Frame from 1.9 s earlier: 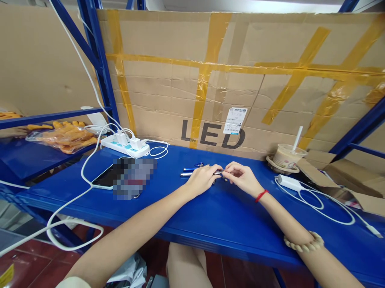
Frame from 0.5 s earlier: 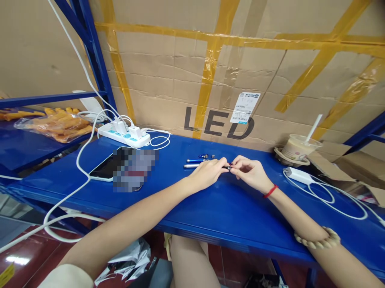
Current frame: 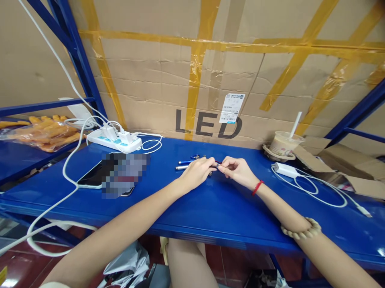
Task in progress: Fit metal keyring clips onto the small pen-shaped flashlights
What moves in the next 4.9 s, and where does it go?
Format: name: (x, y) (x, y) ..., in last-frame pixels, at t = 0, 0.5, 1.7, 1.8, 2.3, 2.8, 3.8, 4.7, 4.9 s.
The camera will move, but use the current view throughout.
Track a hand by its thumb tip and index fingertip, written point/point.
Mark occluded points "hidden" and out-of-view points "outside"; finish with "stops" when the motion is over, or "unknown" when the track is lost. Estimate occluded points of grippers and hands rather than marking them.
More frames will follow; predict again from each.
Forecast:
left hand: (215, 168)/(214, 168) (217, 165)/(221, 162) (214, 167)/(215, 168) (215, 168)/(216, 168) (215, 171)/(216, 170) (216, 169)/(217, 169) (220, 171)/(222, 168) (215, 162)/(218, 160) (216, 163)/(219, 161)
right hand: (217, 167)/(223, 171) (219, 164)/(222, 169) (218, 167)/(218, 169) (218, 168)/(219, 171) (217, 169)/(223, 175) (218, 167)/(223, 171) (222, 167)/(229, 172) (220, 162)/(220, 159) (222, 163)/(220, 160)

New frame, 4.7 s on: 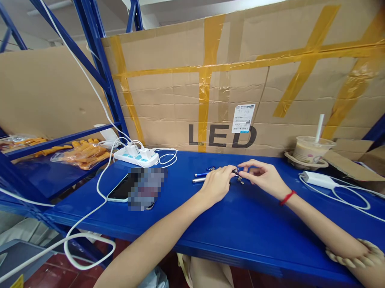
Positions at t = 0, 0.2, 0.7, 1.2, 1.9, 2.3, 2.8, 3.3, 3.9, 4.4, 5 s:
dark pen-shaped flashlight: (233, 171) (234, 172) (232, 176) (232, 177) (229, 173) (218, 165) (216, 165) (217, 166) (217, 165) (219, 165) (225, 169)
left hand: (233, 174)/(236, 171) (234, 174)/(237, 173) (234, 180)/(234, 179) (233, 179)/(233, 181) (230, 173)/(232, 170) (218, 165)/(222, 164) (216, 164)/(219, 164) (219, 165)/(222, 164) (217, 163)/(221, 164) (220, 163)/(224, 165) (226, 166)/(231, 167)
right hand: (239, 174)/(238, 170) (241, 174)/(238, 171) (237, 181)/(241, 183) (237, 178)/(246, 184) (235, 178)/(237, 179) (234, 186)/(230, 182) (233, 188)/(229, 185) (233, 190)/(227, 184) (235, 176)/(235, 174) (238, 165)/(234, 165) (236, 171)/(229, 167)

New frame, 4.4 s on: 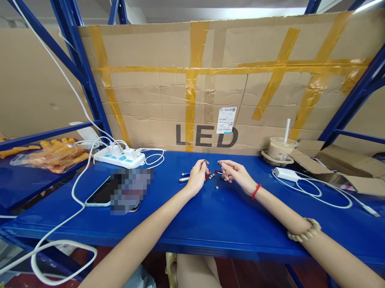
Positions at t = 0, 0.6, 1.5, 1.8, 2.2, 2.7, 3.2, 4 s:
dark pen-shaped flashlight: (205, 164) (210, 167) (210, 170) (212, 170) (214, 172) (214, 171) (215, 171) (215, 167)
left hand: (205, 162)/(209, 164) (211, 165)/(215, 165) (212, 167)/(216, 170) (214, 168)/(218, 170) (215, 170)/(220, 173) (217, 168)/(220, 170) (218, 170)/(222, 172) (218, 165)/(220, 167)
right hand: (221, 164)/(218, 164) (219, 170)/(214, 166) (217, 176)/(211, 171) (217, 177)/(212, 177) (216, 178)/(215, 182) (218, 176)/(216, 177) (220, 175)/(216, 175) (224, 166)/(217, 162)

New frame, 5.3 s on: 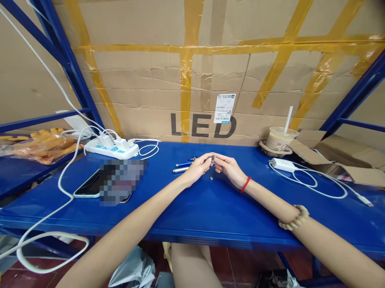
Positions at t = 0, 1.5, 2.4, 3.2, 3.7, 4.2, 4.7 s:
dark pen-shaped flashlight: (211, 161) (208, 161) (210, 168) (208, 164) (210, 167) (210, 166) (214, 169)
metal keyring clip: (214, 162) (214, 164) (216, 169) (218, 168) (219, 170) (214, 169) hidden
left hand: (214, 158)/(218, 158) (211, 161)/(211, 167) (210, 171)/(213, 171) (214, 167)/(216, 165) (213, 169)/(219, 166) (210, 167)/(214, 168) (214, 170)/(220, 160)
right hand: (214, 158)/(207, 153) (214, 160)/(210, 155) (214, 169)/(216, 168) (217, 165)/(219, 167) (215, 166)/(215, 161) (212, 159)/(202, 159) (213, 158)/(212, 171)

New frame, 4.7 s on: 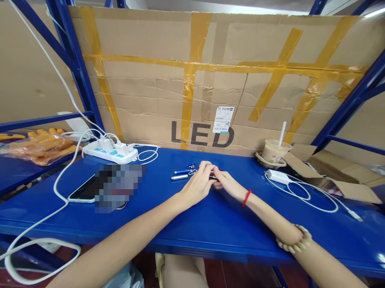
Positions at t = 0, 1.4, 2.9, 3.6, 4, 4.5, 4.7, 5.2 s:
dark pen-shaped flashlight: (212, 178) (214, 173) (208, 173) (206, 174) (206, 173) (207, 178) stops
metal keyring clip: hidden (221, 173) (217, 176) (215, 176) (215, 175) (216, 180) stops
left hand: (213, 179)/(219, 169) (213, 174)/(220, 171) (213, 174)/(215, 174) (213, 175)/(214, 175) (212, 172)/(216, 174) (214, 178)/(216, 181) (215, 180)/(216, 183) (213, 178)/(217, 176)
right hand: (212, 167)/(210, 180) (224, 160)/(210, 160) (215, 175)/(217, 174) (214, 176)/(216, 176) (214, 173)/(216, 172) (215, 180)/(217, 178) stops

